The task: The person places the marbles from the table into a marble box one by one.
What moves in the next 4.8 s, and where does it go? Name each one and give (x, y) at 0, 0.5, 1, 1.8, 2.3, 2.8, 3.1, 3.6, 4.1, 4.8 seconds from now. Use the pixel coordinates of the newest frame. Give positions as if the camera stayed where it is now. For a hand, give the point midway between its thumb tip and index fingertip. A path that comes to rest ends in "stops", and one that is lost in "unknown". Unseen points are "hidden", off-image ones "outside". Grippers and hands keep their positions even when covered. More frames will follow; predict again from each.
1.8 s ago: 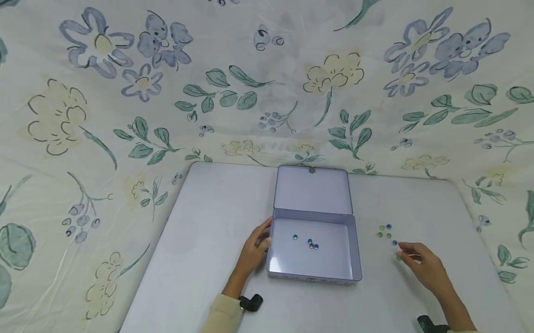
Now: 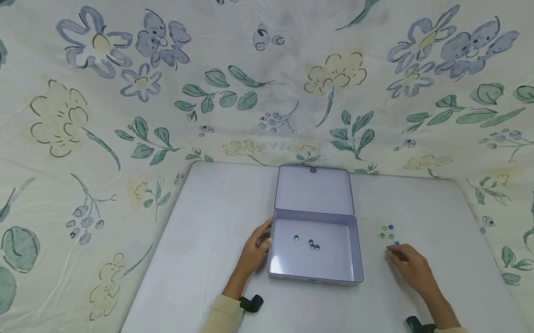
green glass marble: (390, 252) (383, 248) (376, 244) (355, 235) (343, 230) (332, 226) (328, 224) (320, 221) (314, 220) (312, 220)
right hand: (372, 250) (366, 246) (360, 243) (339, 236) (328, 232) (317, 227) (312, 226) (305, 222) (298, 220) (297, 220)

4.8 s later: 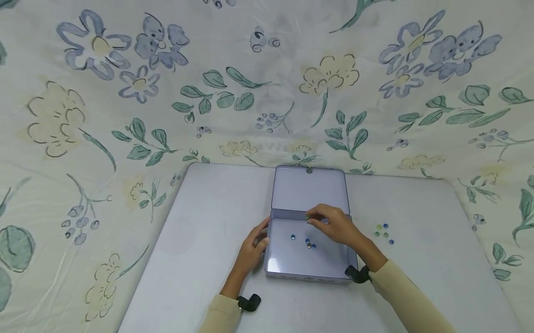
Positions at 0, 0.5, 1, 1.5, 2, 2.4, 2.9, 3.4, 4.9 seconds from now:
green glass marble: (309, 218) (304, 213) (300, 214) (297, 218) (293, 224) (291, 230) (291, 233) (292, 237) (294, 241)
right hand: (294, 219) (290, 214) (286, 215) (281, 219) (278, 225) (276, 231) (277, 233) (277, 237) (280, 242)

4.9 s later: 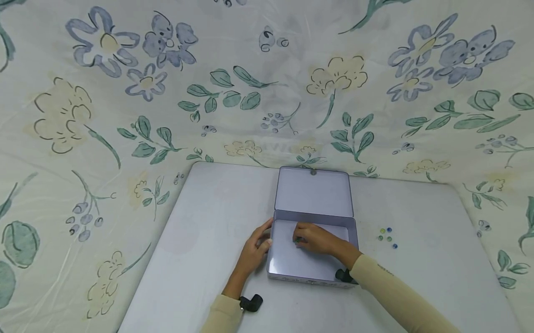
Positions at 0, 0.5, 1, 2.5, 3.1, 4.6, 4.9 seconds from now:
green glass marble: (297, 242) (297, 242) (309, 246) stops
right hand: (281, 243) (280, 243) (281, 237) (346, 226) (374, 227) (380, 243) (377, 245)

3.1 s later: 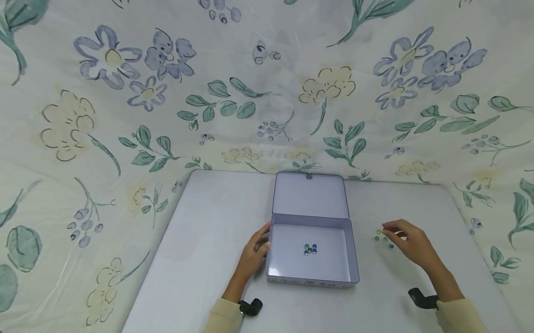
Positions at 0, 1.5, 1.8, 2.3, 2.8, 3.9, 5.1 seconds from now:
blue glass marble: (390, 246) (390, 248) (388, 249) (389, 248) (389, 247) (384, 246) (372, 236)
right hand: (368, 229) (376, 245) (373, 248) (373, 248) (374, 246) (370, 245) (357, 235)

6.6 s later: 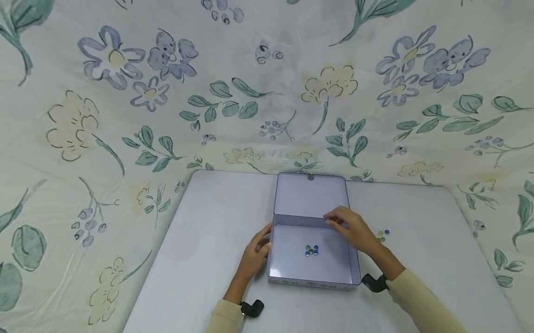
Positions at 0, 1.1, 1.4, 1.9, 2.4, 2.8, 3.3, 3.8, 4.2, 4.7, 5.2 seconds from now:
blue glass marble: (325, 219) (298, 220) (296, 224) (293, 227) (293, 231) (294, 235) (296, 239) stops
right hand: (312, 220) (284, 220) (281, 223) (278, 227) (278, 232) (279, 234) (281, 239) (281, 240) (281, 241) (279, 240) (289, 227)

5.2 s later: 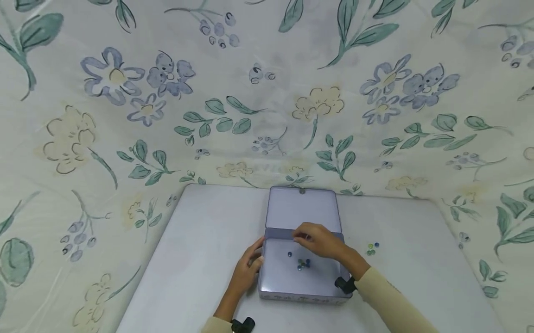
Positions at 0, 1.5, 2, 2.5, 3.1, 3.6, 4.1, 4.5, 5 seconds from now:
right hand: (281, 238) (361, 226) (370, 232) (368, 236) (367, 239) (363, 241) stops

